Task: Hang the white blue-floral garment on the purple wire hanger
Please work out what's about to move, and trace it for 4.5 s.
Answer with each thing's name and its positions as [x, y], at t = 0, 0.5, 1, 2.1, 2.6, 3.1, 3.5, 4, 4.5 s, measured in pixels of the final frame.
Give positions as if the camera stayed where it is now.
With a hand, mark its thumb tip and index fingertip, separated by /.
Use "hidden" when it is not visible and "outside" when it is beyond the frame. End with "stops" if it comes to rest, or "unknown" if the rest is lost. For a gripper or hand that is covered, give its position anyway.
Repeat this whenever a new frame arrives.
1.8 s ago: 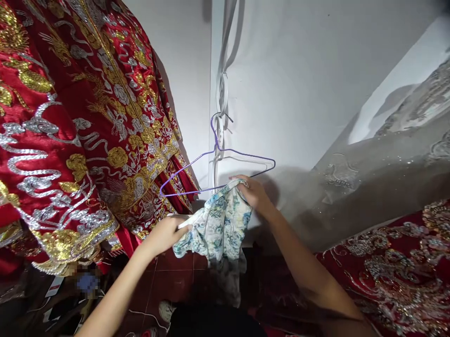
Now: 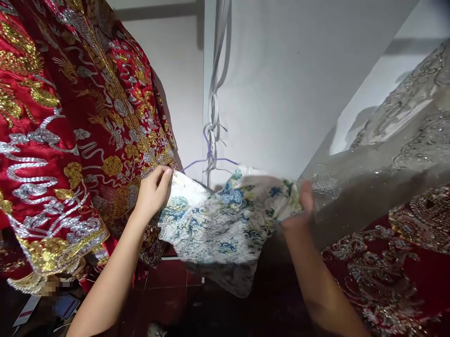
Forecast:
white blue-floral garment: [221, 225] [220, 251] [191, 283] [208, 231] [196, 220] [198, 224] [202, 232] [210, 223] [220, 210]
purple wire hanger: [211, 168] [191, 203] [195, 229] [214, 169] [219, 174] stops
left hand: [172, 172]/[174, 174] [192, 180]/[194, 184] [235, 203]/[245, 203] [172, 216]/[172, 211] [175, 223]/[177, 218] [180, 238]/[183, 230] [183, 246]/[187, 236] [200, 250]/[192, 241] [223, 241]/[224, 245]
right hand: [303, 181]/[263, 174] [245, 204]/[228, 211] [236, 189]/[231, 184] [268, 182]/[262, 186] [222, 226]/[221, 227] [207, 238]/[210, 244] [215, 245]/[218, 249] [219, 250]/[221, 260] [229, 206]/[226, 217]

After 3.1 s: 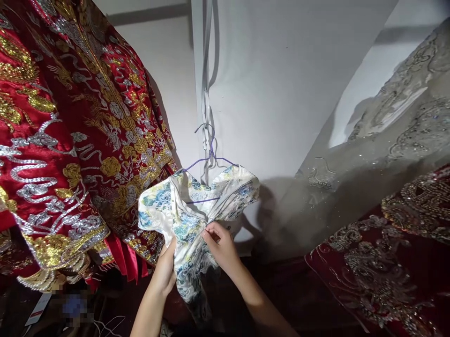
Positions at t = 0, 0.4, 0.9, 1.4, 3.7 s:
white blue-floral garment: [195, 220] [199, 227] [207, 218] [216, 205] [220, 243]
left hand: [179, 234]/[182, 227] [181, 241]/[185, 232] [197, 244]/[189, 235] [220, 235]/[221, 239] [211, 234]/[214, 225]
right hand: [204, 232]/[208, 239] [211, 239]/[214, 243] [216, 244]/[217, 253] [224, 200]/[222, 211] [219, 217]/[214, 218]

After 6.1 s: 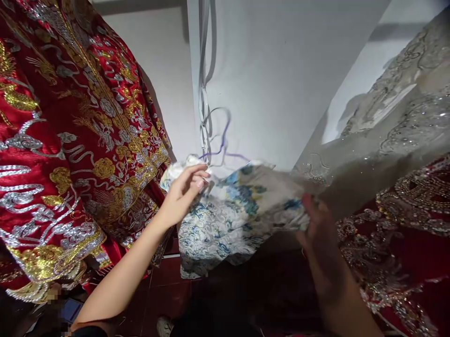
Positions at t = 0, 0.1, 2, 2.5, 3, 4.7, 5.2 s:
white blue-floral garment: [229, 215] [218, 228] [211, 205] [212, 214] [209, 215] [188, 241] [203, 256]
purple wire hanger: [224, 159] [192, 184] [206, 166] stops
left hand: [202, 181]/[208, 170] [205, 186]/[214, 181] [214, 236]/[213, 232] [212, 184]/[202, 184] [207, 176]/[198, 176] [187, 215]/[185, 217] [203, 229]/[213, 227]

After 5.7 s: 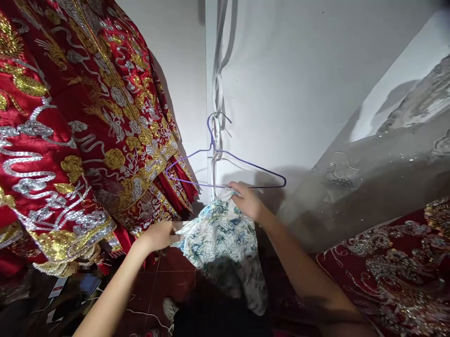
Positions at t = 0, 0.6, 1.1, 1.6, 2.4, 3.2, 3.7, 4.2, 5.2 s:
white blue-floral garment: [224, 242] [203, 225] [225, 212] [224, 212] [217, 253] [236, 233] [219, 217] [205, 214] [234, 208]
purple wire hanger: [216, 168] [219, 171] [212, 161] [214, 159] [198, 201] [241, 171] [217, 164] [227, 161] [227, 161]
left hand: [184, 238]/[172, 242] [179, 174]/[184, 169] [172, 167]/[172, 155] [176, 170]/[178, 169] [205, 185]/[210, 192] [177, 187]/[188, 188] [178, 209]/[180, 205] [185, 220]/[188, 218] [227, 247]/[227, 252]
right hand: [235, 197]/[224, 191] [241, 202]/[233, 196] [277, 187]/[275, 185] unknown

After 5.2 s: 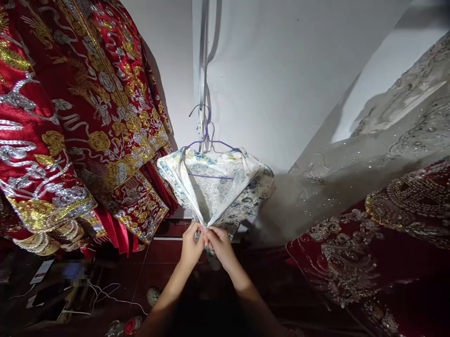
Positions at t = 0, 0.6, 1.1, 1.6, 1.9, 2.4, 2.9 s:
white blue-floral garment: [214, 197] [200, 192] [192, 191] [193, 181] [204, 201] [204, 240] [205, 238]
left hand: [205, 231]/[204, 236] [203, 231]/[201, 237] [192, 164]/[195, 153] [139, 149]/[143, 151] [177, 186]/[178, 188] [211, 199]/[211, 201] [187, 239]/[186, 239]
right hand: [205, 230]/[207, 242] [215, 172]/[216, 181] [204, 160]/[200, 172] [205, 183]/[205, 195] [209, 207]/[209, 218] [202, 217]/[203, 210] unknown

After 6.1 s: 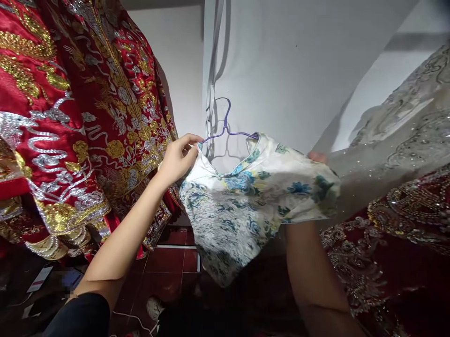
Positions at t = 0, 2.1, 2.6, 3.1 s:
white blue-floral garment: [236, 206] [195, 207] [210, 205] [216, 200]
purple wire hanger: [226, 140] [195, 147] [209, 161] [206, 159]

